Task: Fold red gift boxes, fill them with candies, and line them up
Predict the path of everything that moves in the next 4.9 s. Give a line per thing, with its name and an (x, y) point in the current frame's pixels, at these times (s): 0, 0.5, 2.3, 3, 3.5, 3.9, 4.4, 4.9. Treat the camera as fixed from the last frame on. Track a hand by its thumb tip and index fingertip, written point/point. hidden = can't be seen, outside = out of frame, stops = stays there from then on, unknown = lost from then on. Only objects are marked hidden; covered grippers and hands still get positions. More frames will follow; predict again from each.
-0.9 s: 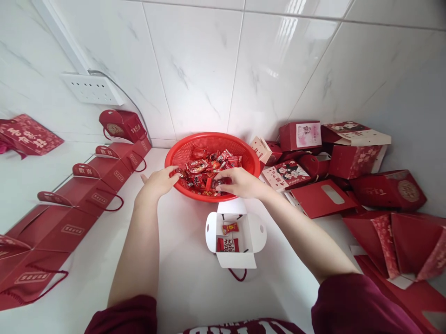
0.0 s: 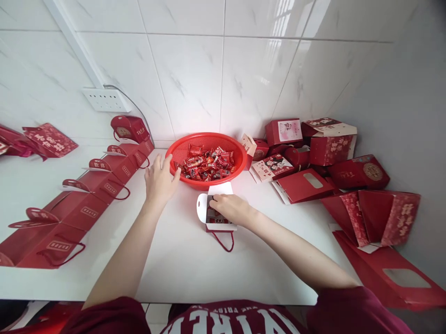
red gift box with cord handle: (219, 211) (219, 211) (224, 213) (223, 211) (217, 211) (192, 213) (146, 200) (149, 198)
left hand: (179, 168)/(170, 155) (201, 225)/(203, 200) unknown
right hand: (221, 206)/(217, 209) (248, 197)/(243, 191) (241, 221)/(239, 217) (241, 220)/(236, 212) (231, 227)/(223, 214) (193, 253)/(183, 233) (218, 244)/(208, 240) (217, 245)/(207, 240)

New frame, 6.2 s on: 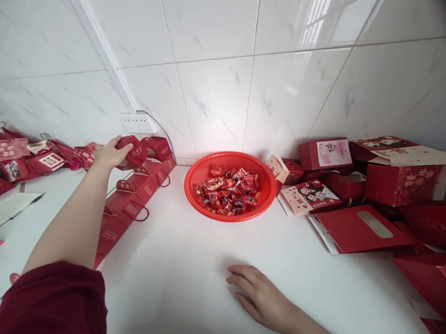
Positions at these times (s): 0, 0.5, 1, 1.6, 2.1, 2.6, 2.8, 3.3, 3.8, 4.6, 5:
red gift box with gold emblem: (427, 223) (427, 223) (427, 223) (427, 223) (427, 223) (427, 223) (427, 223) (427, 223) outside (254, 247) (256, 256)
right hand: (241, 296)/(228, 284) (241, 292)/(229, 280) (241, 292)/(228, 280) (240, 291)/(229, 278) (244, 285)/(234, 269) (396, 211)/(385, 199) outside outside (432, 195)/outside (259, 322)/(240, 300) (272, 260)/(262, 255)

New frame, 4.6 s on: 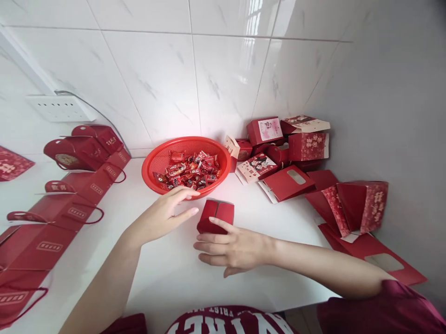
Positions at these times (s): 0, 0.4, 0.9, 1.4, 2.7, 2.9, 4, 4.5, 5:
red gift box with gold emblem: (216, 218) (216, 223) (220, 224) (220, 219) (219, 229) (217, 228) (207, 222) stops
flat red candy packet with white picture: hidden hidden hidden hidden hidden hidden (175, 169) (175, 162) (208, 166)
left hand: (197, 209)/(201, 197) (210, 230)/(210, 220) (218, 235)/(223, 237) (217, 235)/(215, 236) (214, 251)/(204, 244) (210, 246)/(201, 240) (180, 164)/(176, 163) (181, 168)/(175, 167) (200, 169)/(205, 165)
right hand: (220, 268)/(203, 258) (224, 218)/(218, 218) (220, 221)/(218, 221) (237, 219)/(247, 224) (226, 209)/(221, 203) (219, 208)/(219, 212) unknown

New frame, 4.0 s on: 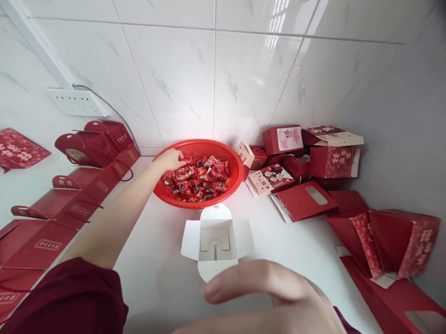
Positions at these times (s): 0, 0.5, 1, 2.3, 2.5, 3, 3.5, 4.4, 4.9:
flat red candy packet with white picture: (184, 173) (185, 165) (222, 180) (210, 250) (208, 248) (212, 249) stops
small orange-red wrapped candy: hidden hidden hidden hidden hidden hidden hidden (204, 179) (223, 239)
left hand: (190, 168)/(186, 167) (190, 172)/(184, 170) (213, 181)/(218, 176) (173, 187)/(176, 180) (172, 188)/(174, 184) (182, 171)/(182, 165) (191, 175)/(189, 173) (206, 183)/(202, 176) (222, 236)/(229, 216)

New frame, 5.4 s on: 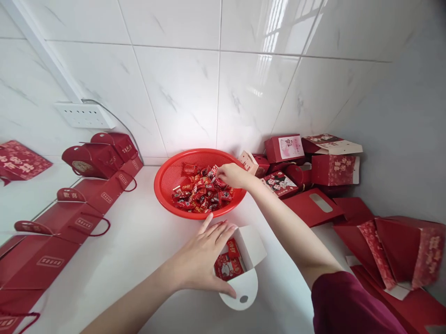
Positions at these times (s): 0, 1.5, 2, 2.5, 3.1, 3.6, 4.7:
red gift box with gold emblem: (232, 262) (220, 257) (221, 259) stops
flat red candy packet with white picture: (227, 267) (214, 265) (216, 266) (216, 266) (216, 266) (216, 266) hidden
small orange-red wrapped candy: (232, 249) (222, 249) (225, 250) (225, 250) (225, 250) hidden hidden
red and gold wrapped candy: hidden (210, 181) (227, 207) (218, 213) (218, 214) (220, 245) hidden
left hand: (238, 294)/(238, 228) (221, 290)/(231, 230) (227, 219)/(229, 224) (213, 214)/(213, 219) (212, 214)/(211, 219) (203, 215)/(203, 217) (212, 282)/(218, 253)
right hand: (221, 176)/(217, 181) (216, 188)/(207, 186) (242, 209)/(226, 211) (230, 213)/(235, 220) (229, 215)/(234, 222) (228, 238)/(226, 241) (243, 316)/(242, 241)

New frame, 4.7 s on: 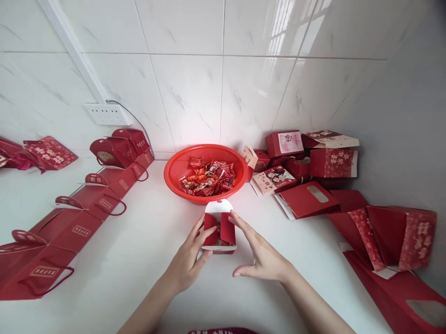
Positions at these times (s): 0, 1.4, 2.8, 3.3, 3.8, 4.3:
red gift box with gold emblem: (220, 230) (200, 238) (152, 214) (142, 207) (92, 162) (99, 165)
left hand: (210, 248)/(216, 227) (203, 252)/(206, 223) (146, 209)/(140, 196) (152, 203)/(143, 193) (92, 153)/(74, 148) (104, 154)/(86, 152)
right hand: (233, 272)/(236, 216) (226, 278)/(213, 261) (240, 252)/(231, 235) (242, 250)/(233, 233) (242, 249)/(233, 233) (242, 246)/(232, 230)

